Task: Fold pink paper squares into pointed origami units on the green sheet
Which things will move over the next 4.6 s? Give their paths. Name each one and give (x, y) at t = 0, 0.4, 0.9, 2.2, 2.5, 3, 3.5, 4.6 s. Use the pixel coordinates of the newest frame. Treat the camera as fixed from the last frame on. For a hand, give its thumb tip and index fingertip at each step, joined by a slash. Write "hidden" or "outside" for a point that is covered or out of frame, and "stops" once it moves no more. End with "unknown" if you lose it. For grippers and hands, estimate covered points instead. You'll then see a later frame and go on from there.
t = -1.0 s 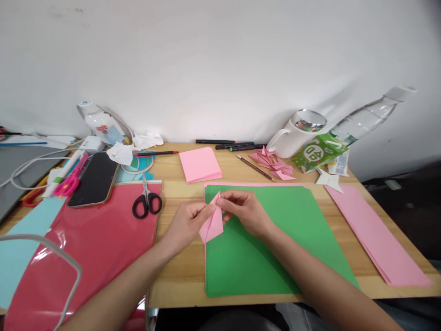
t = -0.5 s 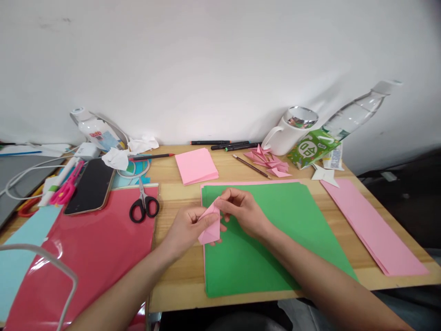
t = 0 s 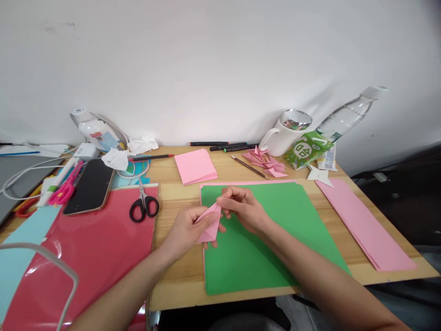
folded pink origami piece: (209, 224) (212, 227) (211, 228) (212, 237) (213, 236) (211, 241) (211, 246) (213, 218)
left hand: (223, 214)/(221, 224) (225, 215)/(223, 226) (213, 203)/(224, 221) (218, 212)/(234, 229) (220, 213)/(230, 228) (220, 213)/(230, 228) (226, 221)/(227, 246) (220, 213)/(218, 228)
right hand: (216, 201)/(223, 207) (218, 202)/(226, 206) (213, 209)/(215, 206) (218, 212)/(215, 211) (217, 211)/(215, 210) (215, 210)/(214, 214) (216, 217)/(222, 223) (215, 201)/(219, 201)

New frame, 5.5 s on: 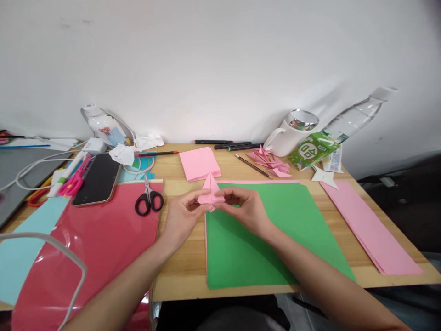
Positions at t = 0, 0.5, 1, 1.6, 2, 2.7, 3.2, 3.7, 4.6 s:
folded pink origami piece: (211, 193) (209, 192) (209, 199) (211, 201) (212, 203) (209, 202) (210, 202) (211, 208) (213, 205)
left hand: (216, 204)/(213, 192) (214, 202)/(214, 194) (216, 203)/(216, 200) (214, 199)/(216, 196) (213, 198)/(217, 199) stops
right hand: (213, 206)/(214, 198) (216, 202)/(211, 197) (217, 202)/(215, 202) (219, 200)/(218, 198) (217, 203)/(220, 192) (220, 199)/(222, 191) (220, 202)/(222, 189) (215, 203)/(214, 202) (216, 203)/(218, 207)

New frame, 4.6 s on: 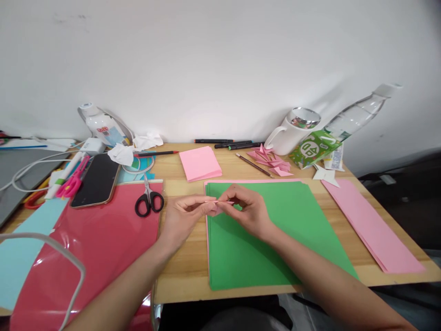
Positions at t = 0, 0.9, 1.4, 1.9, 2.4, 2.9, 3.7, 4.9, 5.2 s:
folded pink origami piece: (214, 206) (211, 203) (209, 206) (196, 186) (203, 186) (203, 191) (209, 198) (208, 198) (207, 192)
left hand: (219, 204)/(217, 201) (219, 203)/(217, 203) (216, 208)/(207, 211) (206, 193)/(204, 198) (208, 192)/(205, 204) (209, 197)/(204, 204) (217, 205)/(211, 211) (218, 206)/(213, 210) (215, 205)/(213, 204)
right hand: (218, 203)/(219, 207) (218, 204)/(218, 200) (212, 203)/(211, 200) (205, 194)/(207, 191) (207, 195)/(209, 194) (207, 201)/(208, 199) (214, 211)/(211, 206) (213, 202)/(211, 204) (214, 203)/(212, 202)

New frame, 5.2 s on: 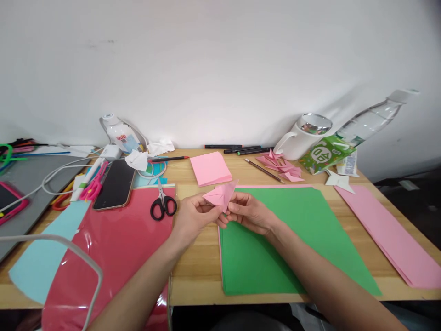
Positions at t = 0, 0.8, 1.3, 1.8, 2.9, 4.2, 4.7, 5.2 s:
left hand: (230, 209)/(227, 208) (227, 207)/(223, 208) (224, 208)/(220, 210) (222, 199)/(219, 204) (224, 206)/(220, 214) (229, 203)/(223, 198) (224, 199)/(227, 202) (223, 199)/(227, 202)
right hand: (228, 207)/(225, 206) (224, 210)/(221, 215) (223, 209)/(220, 216) (222, 203)/(223, 213) (223, 202)/(224, 209) (223, 201)/(221, 201) (227, 196)/(226, 201) (224, 202)/(224, 202)

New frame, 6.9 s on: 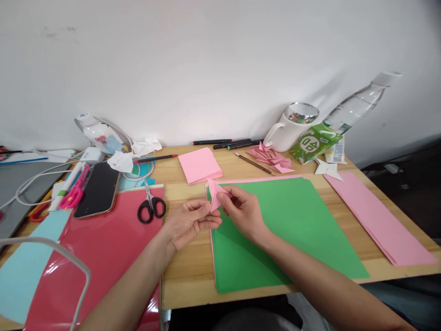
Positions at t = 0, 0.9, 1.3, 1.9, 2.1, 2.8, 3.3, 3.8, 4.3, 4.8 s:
folded pink origami piece: (216, 195) (212, 203) (212, 204) (210, 195) (217, 194) (215, 196) (177, 180) (173, 181) (175, 180) (177, 182)
left hand: (217, 206)/(215, 210) (216, 203)/(217, 204) (217, 203)/(216, 205) (213, 198)/(209, 199) (214, 200)/(211, 200) (216, 205)/(212, 195) (174, 180)/(174, 180) (171, 181)/(172, 179) (171, 180)/(172, 178) (175, 181)/(176, 177)
right hand: (219, 194)/(215, 200) (216, 201)/(216, 202) (215, 201)/(214, 203) (212, 203)/(213, 194) (212, 200)/(214, 193) (213, 201)/(216, 196) (180, 261)/(165, 249) (162, 293)/(148, 270) (172, 283)/(154, 260) (178, 255)/(156, 232)

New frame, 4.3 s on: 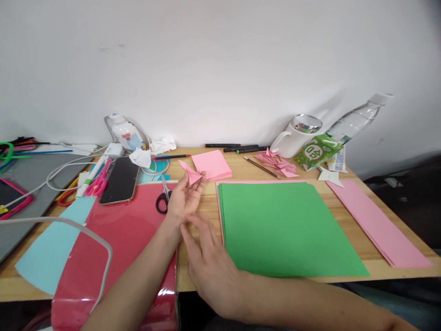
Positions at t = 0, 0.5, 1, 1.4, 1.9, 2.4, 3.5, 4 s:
folded pink origami piece: (192, 175) (194, 176) (196, 177) (190, 175) (188, 174) (251, 236) (222, 190) (222, 194)
left hand: (187, 174)/(190, 172) (191, 175)/(194, 172) (191, 177)/(194, 174) (186, 175)/(190, 169) (186, 173)/(190, 173) (254, 235)/(249, 242) (225, 187)/(228, 189) (228, 189)/(229, 193)
right hand: (191, 262)/(176, 239) (194, 240)/(177, 217) (191, 251)/(177, 226) (178, 290)/(166, 270) (234, 169)/(227, 179) (228, 172)/(227, 178) (226, 182)/(225, 181) (229, 182)/(226, 184)

